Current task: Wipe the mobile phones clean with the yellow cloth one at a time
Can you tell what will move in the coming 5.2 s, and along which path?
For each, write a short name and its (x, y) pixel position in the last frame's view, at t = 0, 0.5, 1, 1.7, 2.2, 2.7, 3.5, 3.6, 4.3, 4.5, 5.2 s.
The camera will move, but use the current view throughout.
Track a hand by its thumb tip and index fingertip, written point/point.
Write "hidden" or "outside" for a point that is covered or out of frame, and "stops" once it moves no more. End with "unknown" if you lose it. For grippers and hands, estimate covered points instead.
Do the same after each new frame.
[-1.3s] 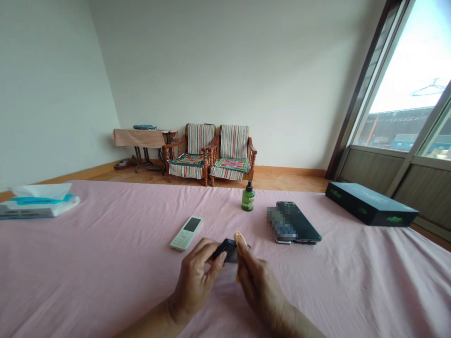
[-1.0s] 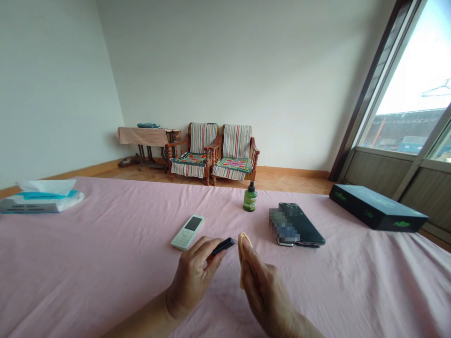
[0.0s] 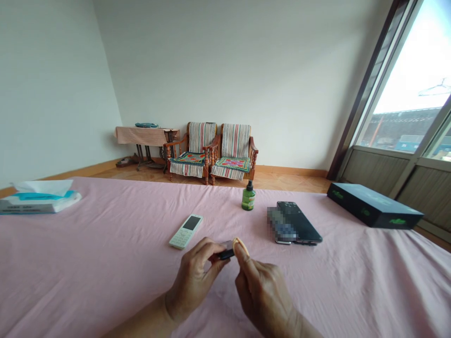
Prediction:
black keypad phone: (225, 251) (235, 271) stops
yellow cloth: (241, 246) (251, 247) (235, 262) (235, 248) (238, 247) (239, 249) (237, 250) (238, 251) (238, 250) stops
left hand: (225, 257)/(228, 254) (236, 303)/(236, 265) (236, 308)/(233, 238) stops
right hand: (245, 271)/(234, 243) (254, 247)/(243, 243) (243, 275)/(237, 285) (240, 262)/(231, 259) (244, 258)/(235, 256) (245, 257)/(234, 253) (245, 259)/(234, 257) (245, 259)/(235, 258) (246, 257)/(234, 253) (244, 259)/(232, 253) (241, 255)/(228, 250)

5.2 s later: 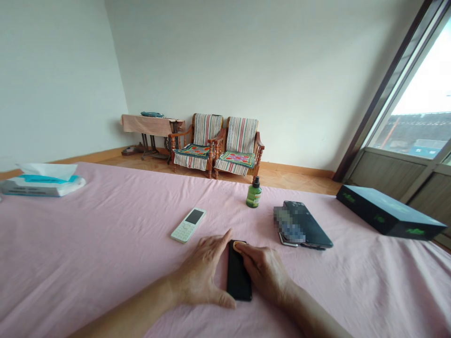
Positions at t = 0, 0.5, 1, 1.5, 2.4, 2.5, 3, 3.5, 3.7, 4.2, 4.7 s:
black keypad phone: (239, 270) (238, 270) (238, 266) (239, 272) (240, 270) (240, 270) (240, 270) (240, 270) (240, 270) (240, 265) (234, 247)
yellow cloth: (238, 246) (235, 241) (232, 280) (234, 257) (247, 253) (247, 263) (269, 275) (237, 269) (255, 297) (276, 268) (270, 265)
left hand: (237, 308)/(233, 232) (237, 310)/(234, 231) (235, 308)/(233, 230) (235, 308)/(233, 229) (235, 307)/(233, 230) (235, 307)/(233, 230) (236, 309)/(234, 230) (236, 308)/(234, 232) (237, 308)/(235, 234) (238, 297)/(248, 259) (228, 269)/(238, 256)
right hand: (245, 253)/(231, 247) (243, 251)/(231, 243) (242, 291)/(237, 302) (239, 269)/(230, 272) (254, 267)/(236, 254) (255, 274)/(236, 265) (259, 271)/(245, 269) (247, 285)/(235, 299) (255, 300)/(240, 303) (262, 242)/(261, 259) (258, 242)/(249, 242)

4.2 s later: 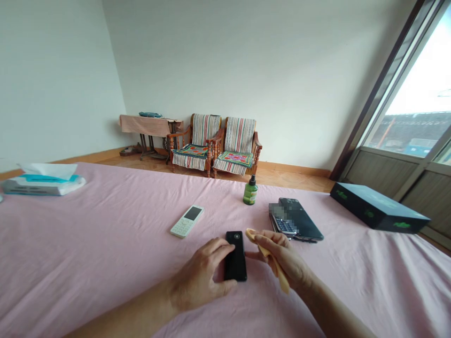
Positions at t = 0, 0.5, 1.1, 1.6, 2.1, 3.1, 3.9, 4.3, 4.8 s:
black keypad phone: (235, 256) (230, 241) (234, 246) (235, 247) (240, 254) (239, 253) (279, 213) (282, 214) (283, 217)
yellow cloth: (268, 257) (263, 255) (249, 252) (260, 257) (261, 258) (266, 261) (299, 272) (297, 272) (295, 275)
left hand: (234, 285)/(243, 251) (224, 261)/(234, 248) (225, 262)/(234, 253) (227, 256)/(231, 241) (227, 262)/(235, 237) (235, 290)/(244, 223) (284, 229)/(279, 193) (285, 229)/(277, 188) (196, 220)/(190, 199)
right hand: (256, 234)/(255, 250) (252, 235)/(244, 235) (245, 244)/(233, 237) (251, 235)/(242, 237) (251, 237)/(248, 249) (256, 236)/(257, 250) (291, 252)/(287, 267) (289, 253)/(283, 264) (289, 256)/(282, 269)

